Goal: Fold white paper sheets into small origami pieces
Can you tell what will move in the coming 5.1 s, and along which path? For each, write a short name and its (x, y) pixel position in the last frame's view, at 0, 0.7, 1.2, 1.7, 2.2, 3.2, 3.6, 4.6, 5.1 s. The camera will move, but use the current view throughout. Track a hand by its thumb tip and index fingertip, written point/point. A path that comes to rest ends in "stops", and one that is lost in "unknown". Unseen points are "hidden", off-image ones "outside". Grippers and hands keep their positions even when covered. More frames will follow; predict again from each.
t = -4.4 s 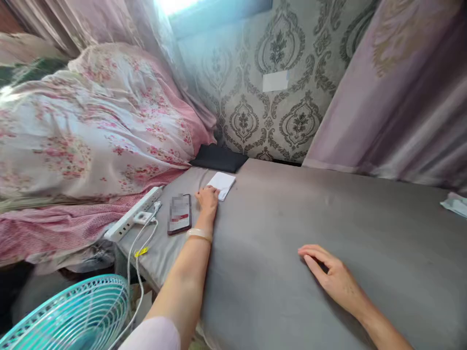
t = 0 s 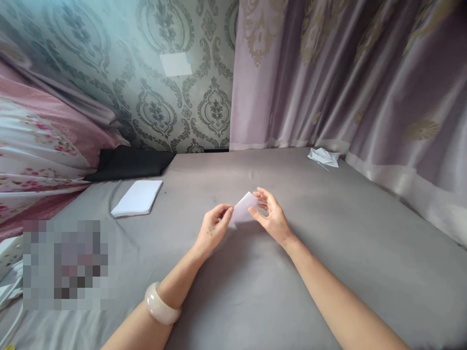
white paper sheet: (244, 208) (243, 219) (237, 219) (247, 207) (242, 214) stops
left hand: (233, 209)/(236, 212) (236, 210)/(237, 212) (228, 205)/(229, 210) (230, 216)/(239, 209) (231, 222)/(240, 219) (232, 223)/(242, 218) (232, 217)/(239, 216) (231, 214)/(231, 221) (231, 213)/(229, 221)
right hand: (251, 209)/(257, 190) (245, 215)/(243, 214) (240, 220)/(239, 225) (250, 210)/(249, 216) (254, 207)/(249, 203) (238, 210)/(228, 206) (243, 222)/(239, 204) (247, 211)/(251, 221) (248, 211)/(251, 218)

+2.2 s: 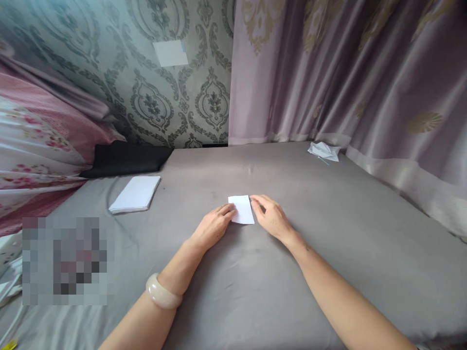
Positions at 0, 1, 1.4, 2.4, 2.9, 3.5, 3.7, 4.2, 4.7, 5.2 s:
left hand: (231, 217)/(240, 214) (231, 219)/(242, 213) (232, 213)/(239, 211) (231, 210)/(231, 216) (230, 208)/(229, 217) (230, 207)/(229, 217) (230, 207)/(228, 217) (230, 207)/(228, 217) (229, 207)/(227, 217) (233, 208)/(237, 209)
right hand: (254, 202)/(248, 199) (237, 205)/(228, 202) (243, 217)/(239, 199) (247, 206)/(250, 216) (248, 206)/(251, 213) (248, 206)/(251, 212) (248, 206)/(251, 213) (248, 206)/(251, 213) (247, 206)/(251, 213) (245, 207)/(242, 204)

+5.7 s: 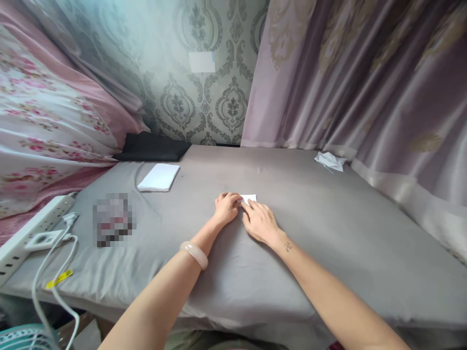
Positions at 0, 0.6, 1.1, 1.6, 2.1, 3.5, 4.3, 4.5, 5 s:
left hand: (237, 203)/(243, 200) (227, 208)/(241, 200) (240, 205)/(239, 203) (238, 200)/(240, 195) (233, 192)/(234, 195) (234, 206)/(237, 210) stops
right hand: (246, 214)/(242, 202) (249, 215)/(248, 204) (253, 207)/(253, 196) (253, 201)/(245, 199) (251, 204)/(243, 206) (248, 204)/(246, 208) stops

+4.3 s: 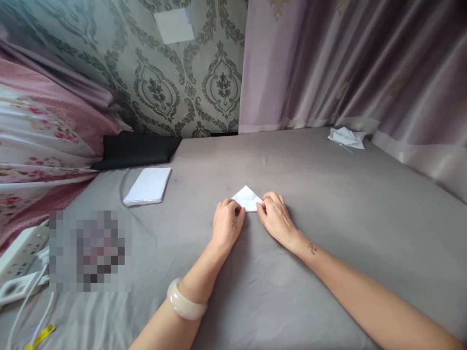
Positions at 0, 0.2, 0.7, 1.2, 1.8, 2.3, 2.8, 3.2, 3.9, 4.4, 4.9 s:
left hand: (241, 209)/(243, 213) (241, 209)/(242, 213) (241, 208)/(242, 213) (241, 208)/(240, 213) (241, 208)/(246, 208) (239, 208)/(234, 196) (233, 203)/(233, 195) (237, 225)/(242, 215) (242, 215)/(246, 216) (243, 206)/(242, 210) (243, 206)/(242, 209)
right hand: (259, 204)/(259, 210) (258, 204)/(259, 209) (258, 204)/(259, 209) (258, 204)/(259, 209) (266, 207)/(258, 204) (247, 223)/(244, 211) (249, 220)/(244, 209) (259, 212)/(248, 209) (264, 223)/(250, 219) (268, 222)/(250, 220) (272, 221)/(251, 217)

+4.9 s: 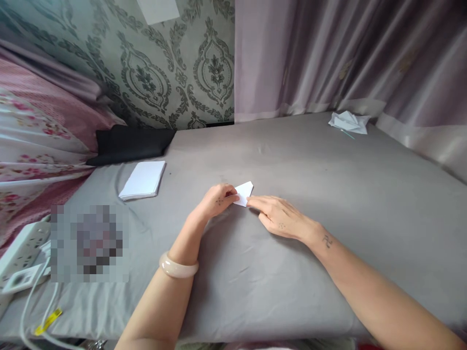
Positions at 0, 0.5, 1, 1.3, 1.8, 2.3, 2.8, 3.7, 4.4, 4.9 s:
left hand: (237, 197)/(236, 200) (238, 197)/(236, 199) (236, 195)/(233, 199) (235, 195)/(233, 199) (236, 194)/(233, 198) (234, 191)/(232, 194) (251, 225)/(245, 205) (234, 198)/(236, 196) (234, 196)/(234, 195) (235, 199)/(236, 192)
right hand: (266, 211)/(244, 208) (264, 213)/(242, 210) (260, 211)/(242, 210) (258, 210)/(242, 210) (259, 208)/(244, 215) (260, 208)/(242, 210) (258, 210)/(239, 205) (256, 197)/(240, 199) (256, 213)/(240, 214) (247, 197)/(245, 190)

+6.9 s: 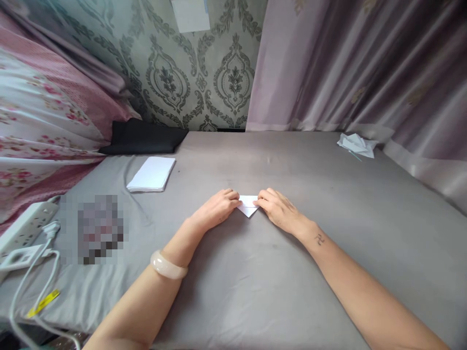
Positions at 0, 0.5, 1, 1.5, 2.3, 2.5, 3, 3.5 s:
left hand: (238, 204)/(241, 208) (238, 218)/(241, 217) (243, 201)/(235, 211) (243, 206)/(239, 205) (249, 207)/(245, 211) (247, 210)/(246, 213) (244, 209)/(243, 211) (243, 205)/(238, 212)
right hand: (261, 205)/(253, 207) (248, 214)/(241, 201) (259, 203)/(261, 209) (257, 206)/(249, 194) (268, 207)/(264, 212) (267, 210)/(263, 214) (267, 208)/(265, 213) (267, 206)/(269, 213)

